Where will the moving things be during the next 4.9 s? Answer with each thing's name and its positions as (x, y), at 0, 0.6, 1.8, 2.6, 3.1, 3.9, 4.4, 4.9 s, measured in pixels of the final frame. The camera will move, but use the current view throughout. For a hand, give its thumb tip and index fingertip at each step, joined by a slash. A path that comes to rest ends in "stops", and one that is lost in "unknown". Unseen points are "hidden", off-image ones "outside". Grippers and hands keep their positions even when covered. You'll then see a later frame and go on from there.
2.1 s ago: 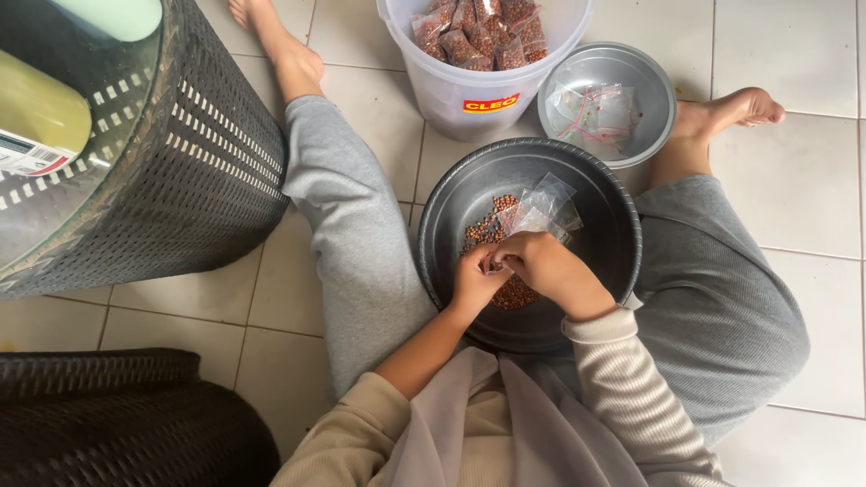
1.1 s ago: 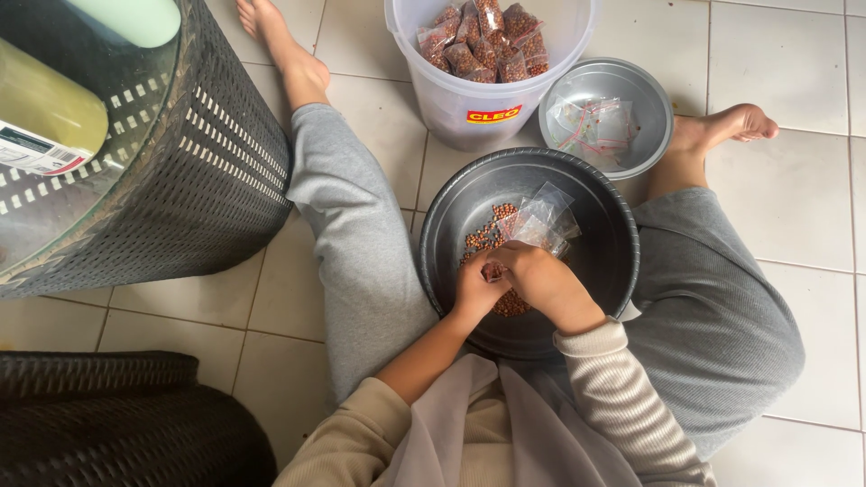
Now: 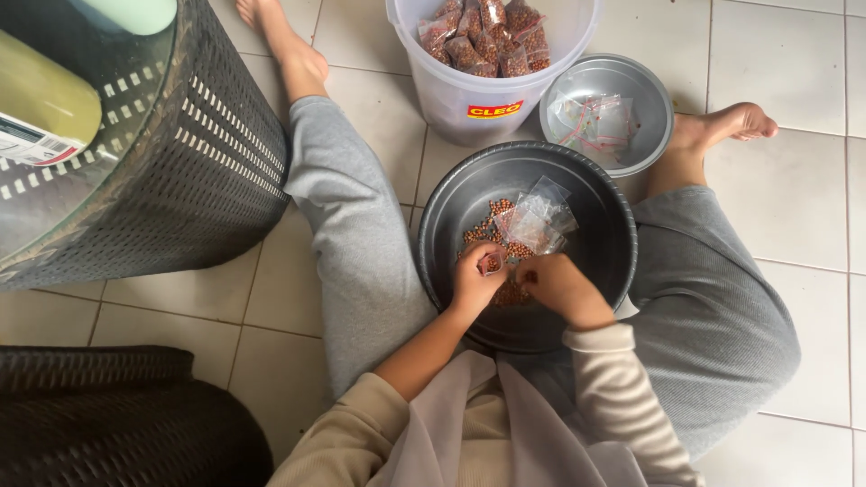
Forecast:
small clear bag of beans: (491, 262) (494, 271) (537, 43) (494, 37) stops
empty clear zip bag: hidden hidden hidden (558, 206) (554, 233) (607, 128) (598, 123) hidden
empty clear zip bag: hidden hidden hidden hidden (547, 224) (547, 224) (557, 215) (604, 131)
left hand: (514, 265)/(504, 253) (514, 269)/(511, 258) (491, 250)/(503, 229) (491, 245)/(498, 235) (493, 248)/(500, 241) (497, 248)/(503, 243) (496, 246)/(502, 243) (476, 239)/(484, 235)
right hand: (523, 282)/(519, 281) (504, 272)/(495, 267) (569, 47)/(567, 29) (547, 238)/(547, 226) (551, 235)/(559, 230) (602, 139)/(610, 126) (568, 210)/(575, 212) (593, 149)/(615, 132)

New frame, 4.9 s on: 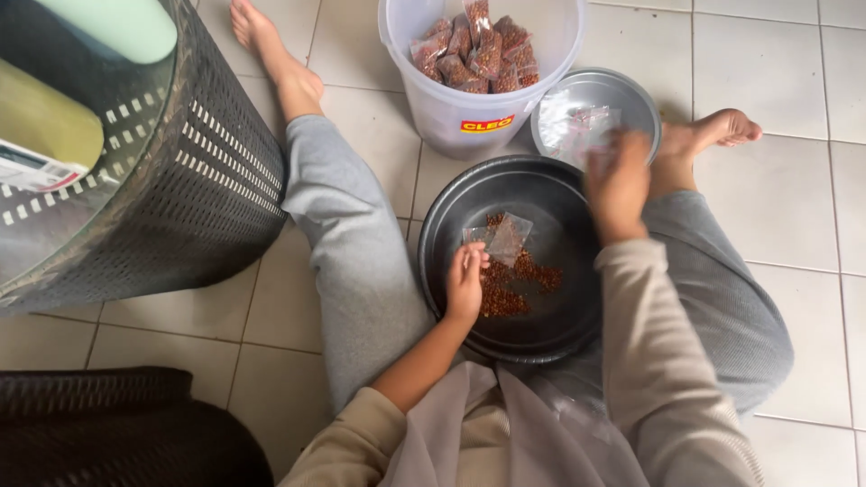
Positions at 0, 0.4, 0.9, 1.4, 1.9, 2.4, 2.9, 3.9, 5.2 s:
small clear zip bag: (475, 238) (475, 238) (480, 254) (479, 263) (495, 271) (502, 278) (512, 273) (503, 298) (516, 284)
empty clear zip bag: (509, 238) (509, 242) (517, 246) (585, 154) (590, 143) stops
left hand: (474, 254)/(482, 250) (452, 254)/(464, 248) (483, 257)/(484, 256) (489, 258)/(483, 268) (504, 273)/(487, 279) (510, 282)/(511, 270) (513, 278)/(509, 276) (510, 277)/(511, 278) (515, 284)/(514, 280)
right hand: (585, 164)/(606, 147) (485, 259)/(481, 253) (509, 256)/(516, 232) (592, 168)/(598, 175) (578, 195)/(580, 181) (512, 288)/(513, 280) (511, 287)/(517, 286) (505, 295)/(506, 279) (512, 295)/(518, 293)

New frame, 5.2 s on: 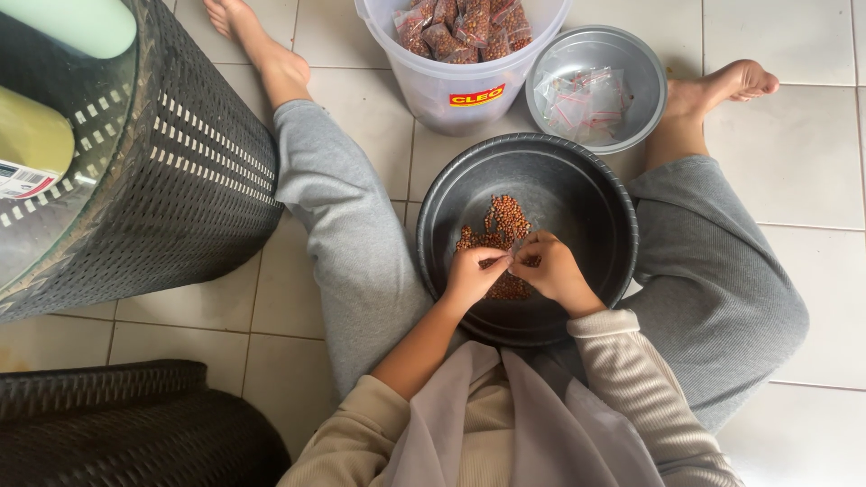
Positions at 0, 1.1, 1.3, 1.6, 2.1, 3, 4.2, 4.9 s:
left hand: (513, 257)/(511, 253) (509, 257)/(508, 255) (511, 256)/(510, 255) (514, 257)/(513, 253) (513, 266)/(513, 262) (517, 269)/(517, 270) (513, 253)/(501, 248) (511, 255)/(507, 253)

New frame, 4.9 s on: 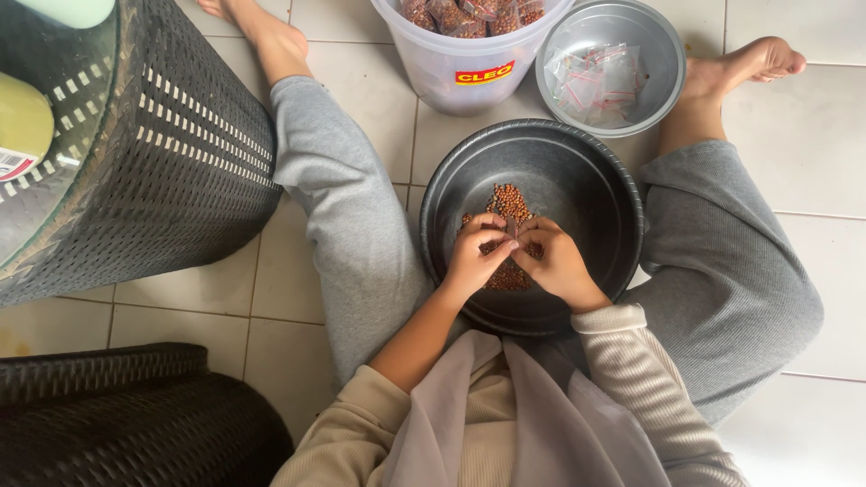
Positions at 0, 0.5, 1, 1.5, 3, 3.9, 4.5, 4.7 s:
small clear zip bag: (510, 237) (515, 242) (510, 241) (506, 243) (490, 247) (501, 248) stops
left hand: (516, 243)/(511, 240) (510, 242)/(507, 249) (503, 252)/(496, 259) (505, 262)/(509, 221) (521, 247)/(506, 243) (522, 262)/(508, 235) (526, 253)/(512, 243) (528, 259)/(514, 247)
right hand: (513, 253)/(518, 253) (515, 246)/(519, 254) (521, 249)/(522, 247) (519, 246)/(503, 238) (545, 276)/(545, 282) (529, 244)/(526, 230) (493, 290)/(493, 280) (535, 269)/(532, 263)

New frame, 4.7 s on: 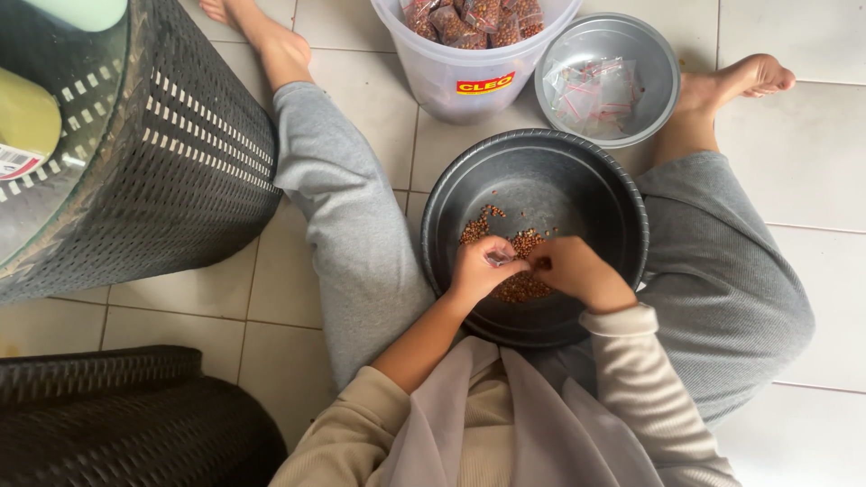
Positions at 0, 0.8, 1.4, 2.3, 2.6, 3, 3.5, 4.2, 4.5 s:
small clear zip bag: (499, 258) (487, 246) (469, 242) (504, 258) (501, 253) (493, 251) (495, 255) stops
left hand: (526, 265)/(513, 253) (509, 247)/(499, 224) (494, 232)/(484, 221) (519, 265)/(517, 250) (520, 261)/(518, 243) (490, 227)/(483, 202) (526, 260)/(514, 246) (525, 268)/(515, 254) (518, 258)/(506, 259)
right hand: (534, 275)/(531, 269) (524, 235)/(509, 216) (497, 295)/(495, 285) (508, 264)/(496, 253) (513, 248)/(503, 233) (490, 285)/(514, 267) (526, 288)/(525, 286) (515, 261)/(510, 253) (509, 253)/(502, 242)

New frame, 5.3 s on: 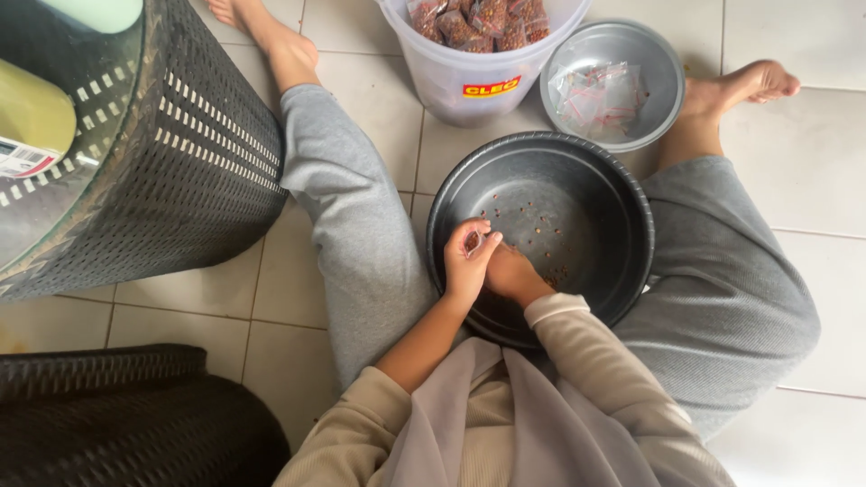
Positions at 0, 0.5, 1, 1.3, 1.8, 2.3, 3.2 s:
small clear zip bag: (474, 242) (475, 241) (495, 254) (506, 260) (506, 261) (496, 251) (497, 258)
left hand: (500, 234)/(488, 232) (504, 236)/(491, 231) (519, 257)/(507, 249) (529, 267)/(517, 259) (526, 268)/(514, 266) (520, 253)/(514, 238) (514, 262)/(501, 262)
right hand: (482, 265)/(486, 254) (484, 284)/(507, 271) (529, 284)/(528, 283) (511, 258)/(506, 254) (511, 265)/(507, 262) (526, 271)/(543, 269) (500, 259)/(492, 254)

